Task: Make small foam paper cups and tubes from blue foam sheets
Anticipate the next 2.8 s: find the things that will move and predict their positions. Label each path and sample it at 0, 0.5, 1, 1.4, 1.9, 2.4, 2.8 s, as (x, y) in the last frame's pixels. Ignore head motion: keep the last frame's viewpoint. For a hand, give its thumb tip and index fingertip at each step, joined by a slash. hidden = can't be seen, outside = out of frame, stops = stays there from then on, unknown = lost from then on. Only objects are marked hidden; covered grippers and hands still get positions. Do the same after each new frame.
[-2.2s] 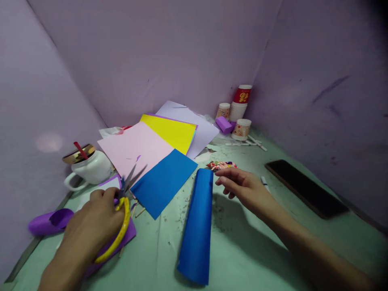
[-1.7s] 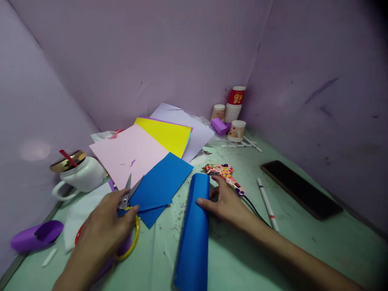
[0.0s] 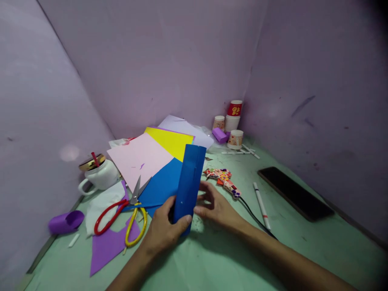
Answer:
blue foam tube: (189, 189) (199, 204) (204, 212) (202, 213) (187, 193) (188, 197) (194, 204)
left hand: (190, 214)/(184, 197) (188, 220)/(186, 204) (189, 227)/(190, 208) (187, 225)/(190, 209) (164, 211)/(165, 194) (161, 210)/(164, 196) (165, 214)/(171, 200)
right hand: (194, 206)/(195, 183) (198, 202)/(192, 201) (194, 206)/(197, 208) (216, 187)/(217, 199) (222, 178)/(229, 170) (213, 204)/(216, 206) (208, 211)/(216, 213)

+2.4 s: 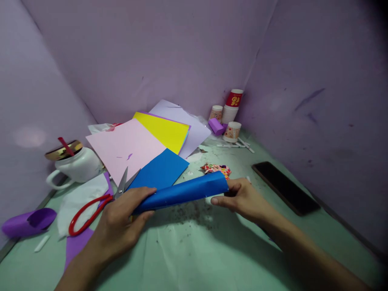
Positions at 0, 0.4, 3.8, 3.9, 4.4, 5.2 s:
blue foam tube: (182, 192) (188, 199) hidden hidden hidden (183, 184)
white marker with red band: (257, 202) (257, 202) (257, 202) (255, 193) (264, 139) (249, 144)
left hand: (150, 209)/(155, 192) (155, 212)/(162, 197) unknown
right hand: (210, 202)/(213, 203) (204, 208)/(212, 211) (262, 190)/(268, 198) (255, 209)/(258, 210) (262, 148)/(265, 145) (218, 176)/(218, 175)

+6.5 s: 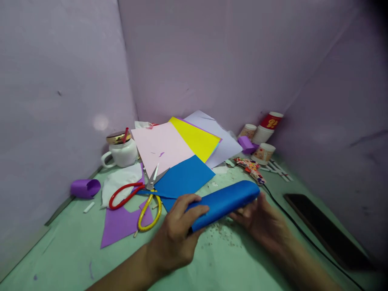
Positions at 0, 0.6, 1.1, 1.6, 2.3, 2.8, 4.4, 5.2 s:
blue foam tube: (223, 203) (248, 199) (217, 195) (290, 163) (209, 155) (226, 167) hidden (263, 190)
blue foam sheet: (183, 179) (183, 179) (183, 179) (183, 179) (179, 176) (186, 187) (213, 199) (214, 200)
left hand: (197, 225)/(209, 209) (211, 236)/(206, 199) (213, 231)/(211, 208) (164, 210)/(169, 209) (172, 202)/(171, 208) (156, 202)/(161, 204) (205, 232)/(213, 219) (204, 228)/(211, 213)
right hand: (257, 189)/(250, 202) (272, 199)/(266, 187) (202, 234)/(199, 201) (252, 181)/(255, 168) (205, 162)/(203, 159) (222, 177)/(216, 169) unknown

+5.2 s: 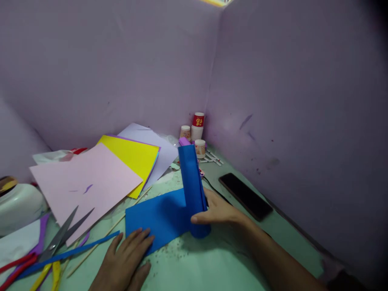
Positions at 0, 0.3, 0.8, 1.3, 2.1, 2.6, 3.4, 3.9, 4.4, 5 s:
blue foam tube: (193, 190) (145, 230) (141, 244) (139, 247) hidden hidden (108, 202) (124, 200) (120, 197) (117, 194)
blue foam sheet: (161, 218) (173, 211) stops
short patterned paper cup: (200, 149) (200, 149) (200, 149) (200, 149) (200, 149) (199, 149) (162, 207) (165, 215) (163, 213) (164, 212)
left hand: (146, 263)/(153, 239) (143, 248)/(145, 232) (147, 238)/(133, 254) (154, 246)/(145, 256) unknown
right hand: (191, 227)/(183, 195) outside/(161, 229) (158, 256)/(151, 254) (158, 271)/(154, 258) (204, 150)/(204, 143) (199, 148)/(193, 152) (162, 232)/(165, 203) (165, 236)/(163, 211) (163, 238)/(163, 210) (161, 239)/(166, 210)

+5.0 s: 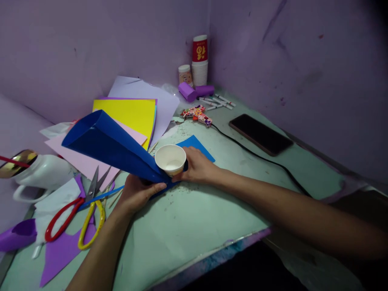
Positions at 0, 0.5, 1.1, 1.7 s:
left hand: (168, 182)/(159, 172) (171, 181)/(160, 171) (172, 177)/(161, 164) (169, 177)/(161, 164)
right hand: (172, 180)/(172, 159) (174, 181)/(172, 159) (176, 181)/(170, 159) (179, 176)/(173, 160)

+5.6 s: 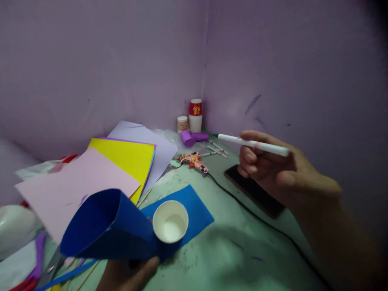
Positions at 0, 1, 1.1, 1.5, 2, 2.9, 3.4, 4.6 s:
blue foam tube: (114, 231) (94, 218) (93, 218) (92, 219) (90, 219) (87, 220) (86, 221) (96, 235)
white marker with green tip: (252, 145) (209, 210) (204, 218) (194, 221) (190, 221) (191, 220) (191, 221) (213, 185)
left hand: (152, 246)/(145, 228) (160, 253)/(145, 223) (159, 253)/(145, 224) (161, 253)/(150, 227) (161, 255)/(149, 226) (158, 253)/(140, 218) (158, 253)/(142, 221) (111, 286)/(128, 229)
right hand: (265, 173)/(244, 139) (217, 208)/(201, 204) (206, 219)/(195, 216) (194, 224)/(183, 219) (188, 224)/(180, 221) (188, 222)/(180, 221) (190, 222)/(181, 223) (216, 184)/(210, 179)

